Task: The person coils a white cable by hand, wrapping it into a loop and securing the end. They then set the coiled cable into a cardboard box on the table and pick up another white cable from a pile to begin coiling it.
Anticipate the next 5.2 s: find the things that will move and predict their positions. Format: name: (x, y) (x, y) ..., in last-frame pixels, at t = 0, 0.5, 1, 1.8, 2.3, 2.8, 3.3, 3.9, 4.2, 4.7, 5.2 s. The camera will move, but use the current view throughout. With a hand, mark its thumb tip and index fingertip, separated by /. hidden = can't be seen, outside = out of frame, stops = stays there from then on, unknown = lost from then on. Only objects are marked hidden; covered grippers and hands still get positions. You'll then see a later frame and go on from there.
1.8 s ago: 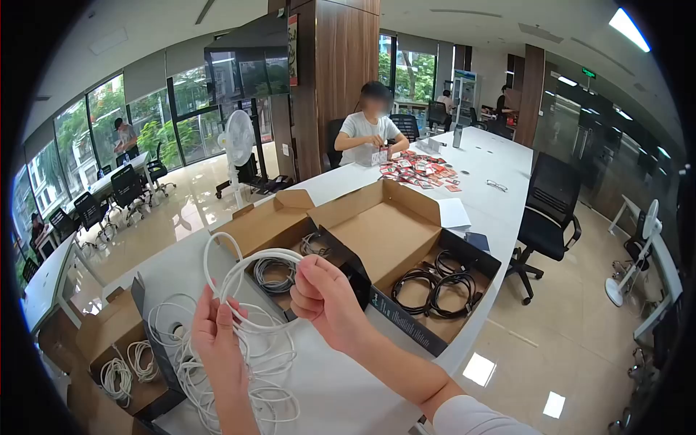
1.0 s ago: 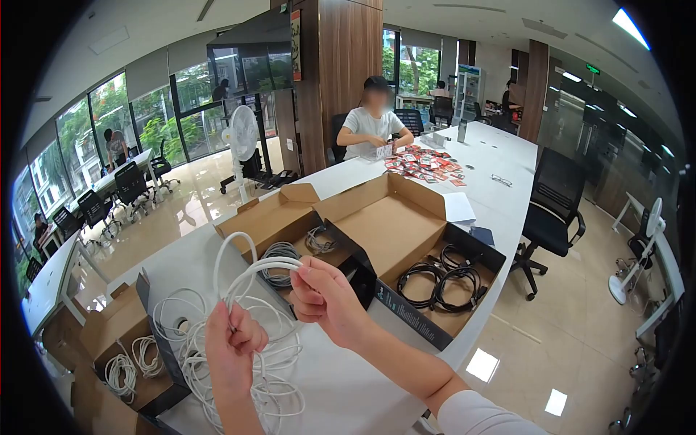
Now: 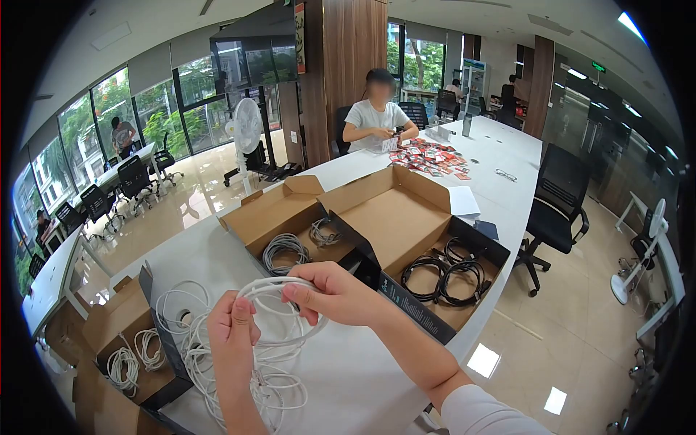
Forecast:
thick white network cable: (281, 308) (285, 306) (289, 277) (273, 278) (271, 298) (267, 319) (270, 316) (288, 279) (288, 286) (264, 287) (272, 298)
left hand: (238, 294)/(252, 315) (245, 292)/(261, 308) (242, 291)/(255, 282) (203, 289)/(234, 264) (242, 301)/(258, 302) (217, 299)/(240, 318) (222, 292)/(234, 318) (220, 282)/(247, 283) (256, 282)/(275, 278) (229, 288)/(245, 277) (236, 294)/(250, 306)
right hand: (285, 290)/(289, 304) (297, 267)/(310, 297) (331, 229)/(341, 263) (317, 236)/(323, 265) (299, 249)/(310, 278) (268, 304)/(263, 265) (283, 278)/(288, 297) (331, 231)/(327, 262) (322, 240)/(323, 272) (296, 249)/(307, 276) (291, 258)/(296, 283)

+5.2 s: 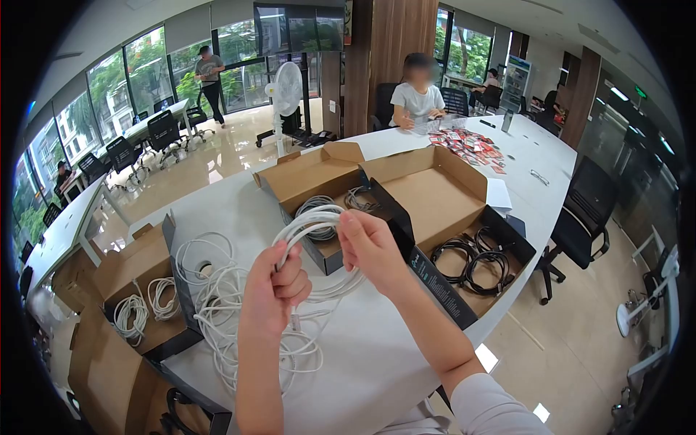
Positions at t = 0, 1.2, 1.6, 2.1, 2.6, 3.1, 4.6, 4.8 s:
thick white network cable: (318, 252) (320, 263) (321, 266) (328, 264) (382, 213) (385, 211) (301, 262) (293, 262)
left hand: (280, 243)/(294, 257) (280, 234)/(302, 262) (282, 236)/(289, 278) (272, 237)/(303, 253) (346, 283)/(341, 285) (311, 262)/(328, 267) (251, 245)/(272, 231) (253, 242)/(265, 227)
right hand: (344, 213)/(343, 240) (347, 213)/(356, 255) (347, 222)/(364, 257) (352, 221)/(368, 256) (450, 177)/(436, 221) (450, 198)/(436, 232) (297, 320)/(317, 316) (292, 310)/(301, 303)

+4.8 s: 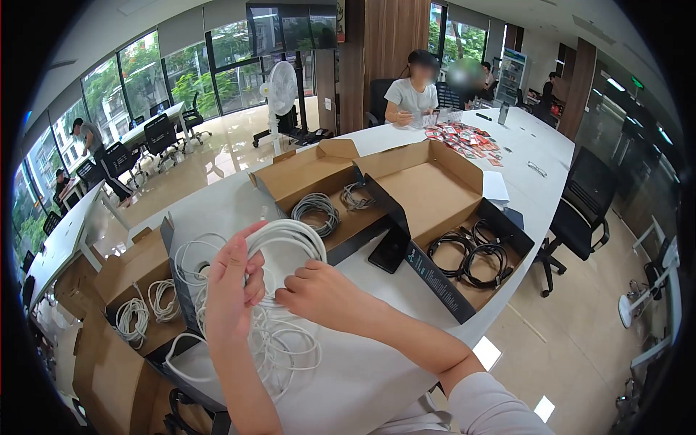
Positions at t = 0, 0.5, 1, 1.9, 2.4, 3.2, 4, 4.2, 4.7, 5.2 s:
thick white network cable: (285, 259) (307, 291) (314, 289) (327, 260) (330, 272) (324, 284) (310, 273) (313, 268) (318, 284) (323, 275)
left hand: (244, 240)/(256, 226) (308, 275)/(282, 227) (327, 277)/(276, 219) (296, 274)/(302, 286) (323, 271)/(317, 288) (321, 285)/(323, 293) (293, 273)/(289, 287) (298, 272)/(295, 271) (290, 291)/(283, 272) (314, 277)/(311, 268)
right hand: (286, 306)/(295, 300) (317, 276)/(300, 229) (325, 286)/(308, 265) (346, 251)/(332, 234) (336, 274)/(320, 244) (331, 285)/(323, 266) (320, 276)/(311, 245) (322, 273)/(314, 244) (340, 280)/(327, 247) (337, 273)/(330, 253)

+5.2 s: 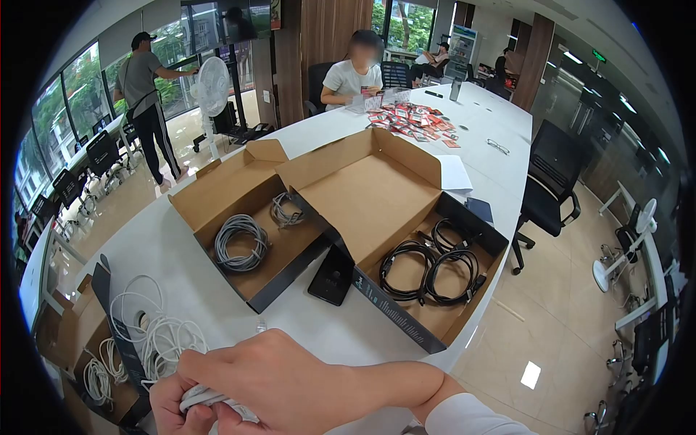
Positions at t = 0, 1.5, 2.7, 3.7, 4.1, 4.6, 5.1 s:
thick white network cable: (215, 402) (214, 411) (218, 406) (178, 367) (191, 363) (214, 383) (215, 347)
left hand: (203, 410)/(210, 370) (192, 423)/(183, 347) (206, 396)/(133, 330) (136, 387)/(152, 370) (173, 374)/(175, 372) (218, 397)/(172, 349) (209, 360)/(146, 309)
right hand: (227, 409)/(209, 383) (218, 416)/(216, 400) (220, 403)/(172, 388) (200, 368)/(168, 324) (203, 357)/(166, 325) (231, 391)/(175, 353) (219, 350)/(195, 319)

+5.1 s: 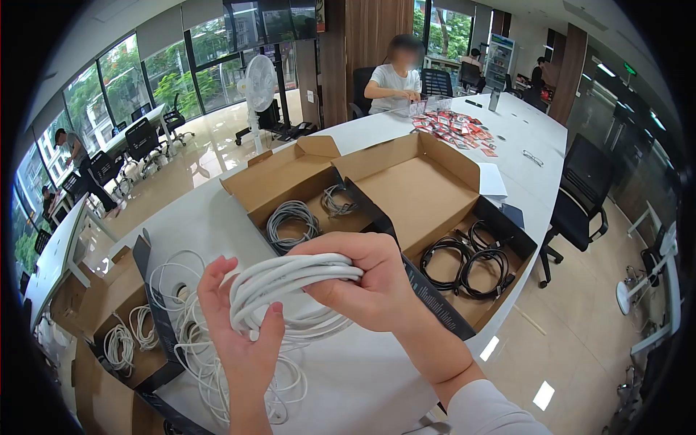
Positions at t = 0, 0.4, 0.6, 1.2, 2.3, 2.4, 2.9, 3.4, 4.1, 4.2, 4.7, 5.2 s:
thick white network cable: (294, 291) (283, 294) (264, 294) (277, 299) (257, 326) (259, 319) (245, 323) (248, 323) (269, 337) (274, 331) (282, 327) (284, 327)
left hand: (277, 310)/(220, 261) (253, 306)/(258, 281) (217, 309)/(242, 314) (270, 340)/(287, 325) (268, 325)/(263, 326) (268, 325)/(263, 325) (266, 321)/(204, 260) (270, 326)/(196, 261) (294, 339)/(227, 250) (288, 340)/(243, 257) (283, 350)/(293, 347) (289, 339)/(292, 337)
right hand: (306, 287)/(290, 258) (303, 284)/(288, 259) (294, 285)/(283, 260) (309, 285)/(302, 266) (278, 336)/(232, 289) (280, 341)/(233, 304) (282, 348)/(232, 324) (285, 353)/(246, 330) (295, 334)/(255, 322) (298, 326)/(261, 316) (310, 301)/(292, 286) (302, 313)/(269, 297)

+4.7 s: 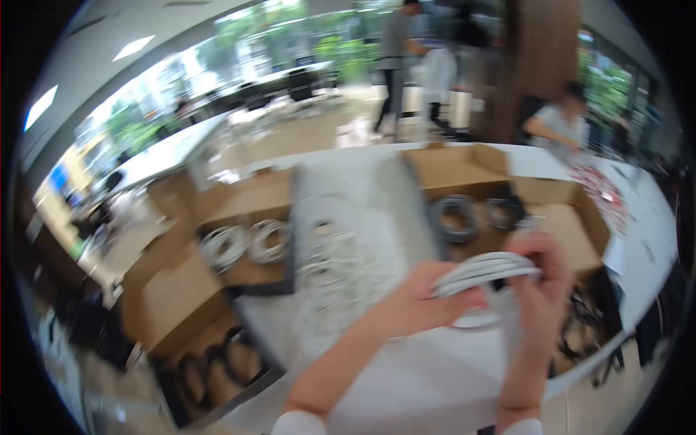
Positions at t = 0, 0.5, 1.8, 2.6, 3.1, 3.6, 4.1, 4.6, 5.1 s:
thick white network cable: (484, 283) (470, 287) (488, 274) (478, 272) (475, 273) (471, 273) (466, 273) (475, 290) (472, 292)
left hand: (479, 301)/(480, 303) (473, 297)/(472, 297) (467, 287)/(464, 295) (459, 273)/(458, 273) (452, 272)/(454, 275) (438, 269)/(430, 273) (473, 279)/(440, 277) (494, 299)/(460, 266) (501, 297)/(462, 238)
right hand: (512, 271)/(512, 253) (483, 282)/(472, 258) (498, 268)/(498, 251) (489, 274)/(492, 254) (488, 275)/(490, 254) (485, 270)/(489, 256) (491, 275)/(509, 236) (477, 300)/(480, 247) (475, 301)/(487, 235)

